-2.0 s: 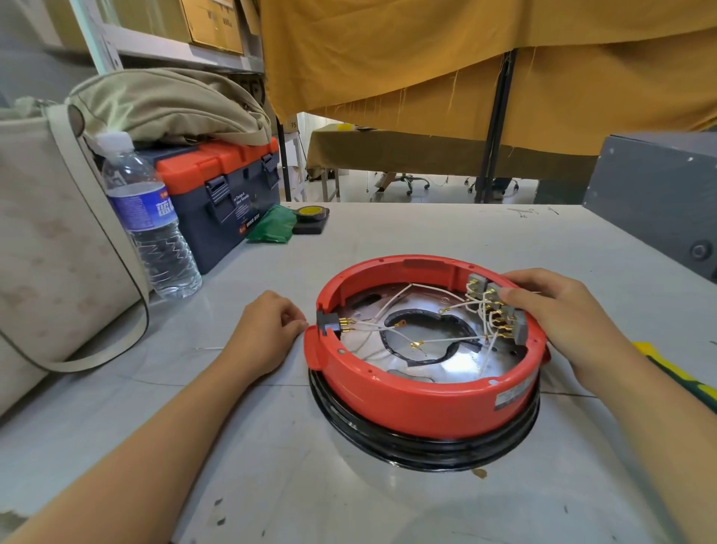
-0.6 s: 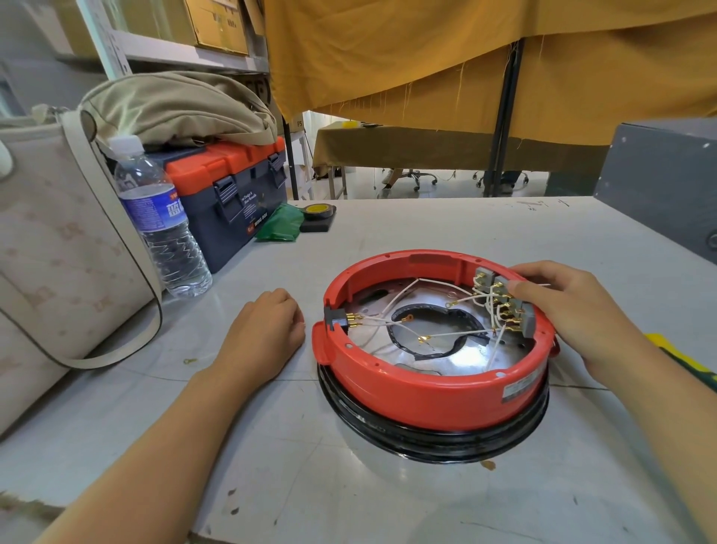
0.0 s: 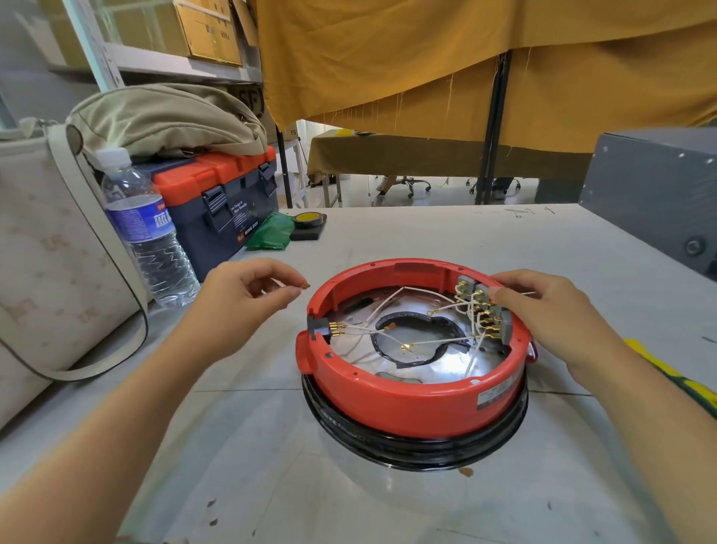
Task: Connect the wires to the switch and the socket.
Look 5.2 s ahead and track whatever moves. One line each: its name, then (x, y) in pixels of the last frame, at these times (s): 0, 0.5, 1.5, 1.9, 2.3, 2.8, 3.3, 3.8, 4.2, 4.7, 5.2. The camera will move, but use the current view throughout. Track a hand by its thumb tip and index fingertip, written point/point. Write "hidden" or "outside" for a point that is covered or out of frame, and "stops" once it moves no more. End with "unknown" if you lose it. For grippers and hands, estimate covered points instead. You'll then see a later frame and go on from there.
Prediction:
red and black round cooker base: (413, 358) (401, 358) (400, 360) (400, 360) (399, 360) (406, 358) (406, 358) (406, 358) (397, 358) stops
white wire with brass terminals: (280, 284) (411, 288) (440, 300) (448, 303) (449, 301) (450, 298) (452, 301) (454, 301) (453, 301) (459, 306) (459, 306)
left hand: (296, 287)/(306, 283) (411, 282)/(427, 283) (464, 309)/(462, 308) (465, 308)/(463, 307) (470, 306)/(465, 307) (459, 299)/(466, 305) (460, 308)/(464, 304) (463, 301)/(464, 303) (469, 305)/(468, 310) stops
right hand: (492, 281)/(481, 277) (486, 280)/(474, 276) (485, 277)/(476, 272) (486, 278)/(476, 273) (485, 278)/(475, 273) (462, 292)/(467, 300) (466, 293)/(470, 308) (473, 287)/(472, 300) (480, 277)/(469, 275) (487, 275)/(491, 290) (486, 274)/(489, 290)

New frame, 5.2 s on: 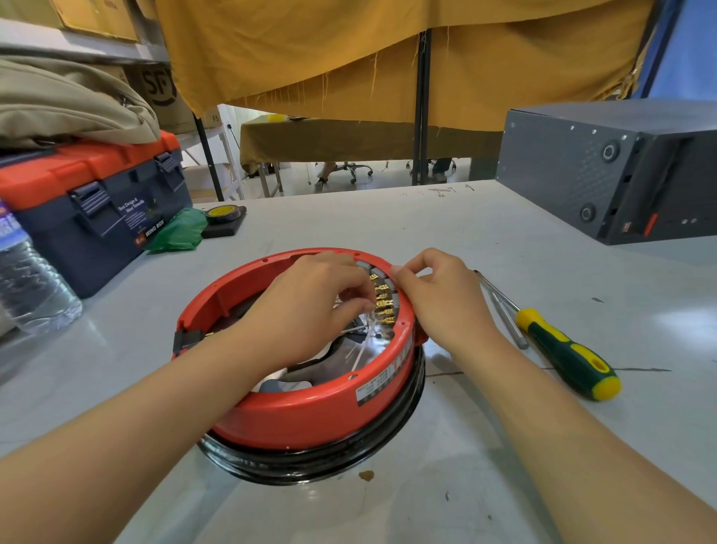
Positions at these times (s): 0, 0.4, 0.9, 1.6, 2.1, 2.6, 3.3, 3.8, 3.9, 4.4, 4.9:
red and black round cooker base: (304, 361) (302, 361) (302, 361) (303, 361) (304, 362) (305, 355) (312, 294) (296, 215) (299, 222) (315, 287) (331, 312)
left hand: (374, 297)/(374, 301) (377, 295)/(376, 300) (373, 299)/(380, 302) (370, 293)/(381, 299) (369, 285)/(381, 291) (251, 297)/(252, 263) (219, 290)/(222, 256) (188, 174)/(186, 181) (176, 165)/(192, 182) (226, 233)/(244, 262) (245, 297)/(256, 300)
right hand: (390, 259)/(396, 275) (390, 259)/(396, 275) (390, 258)/(396, 274) (391, 258)/(397, 275) (392, 262)/(397, 277) (387, 266)/(391, 303) (376, 194)/(377, 203) (283, 231)/(282, 85) (291, 256)/(268, 104) (332, 335)/(304, 267) (400, 272)/(437, 243)

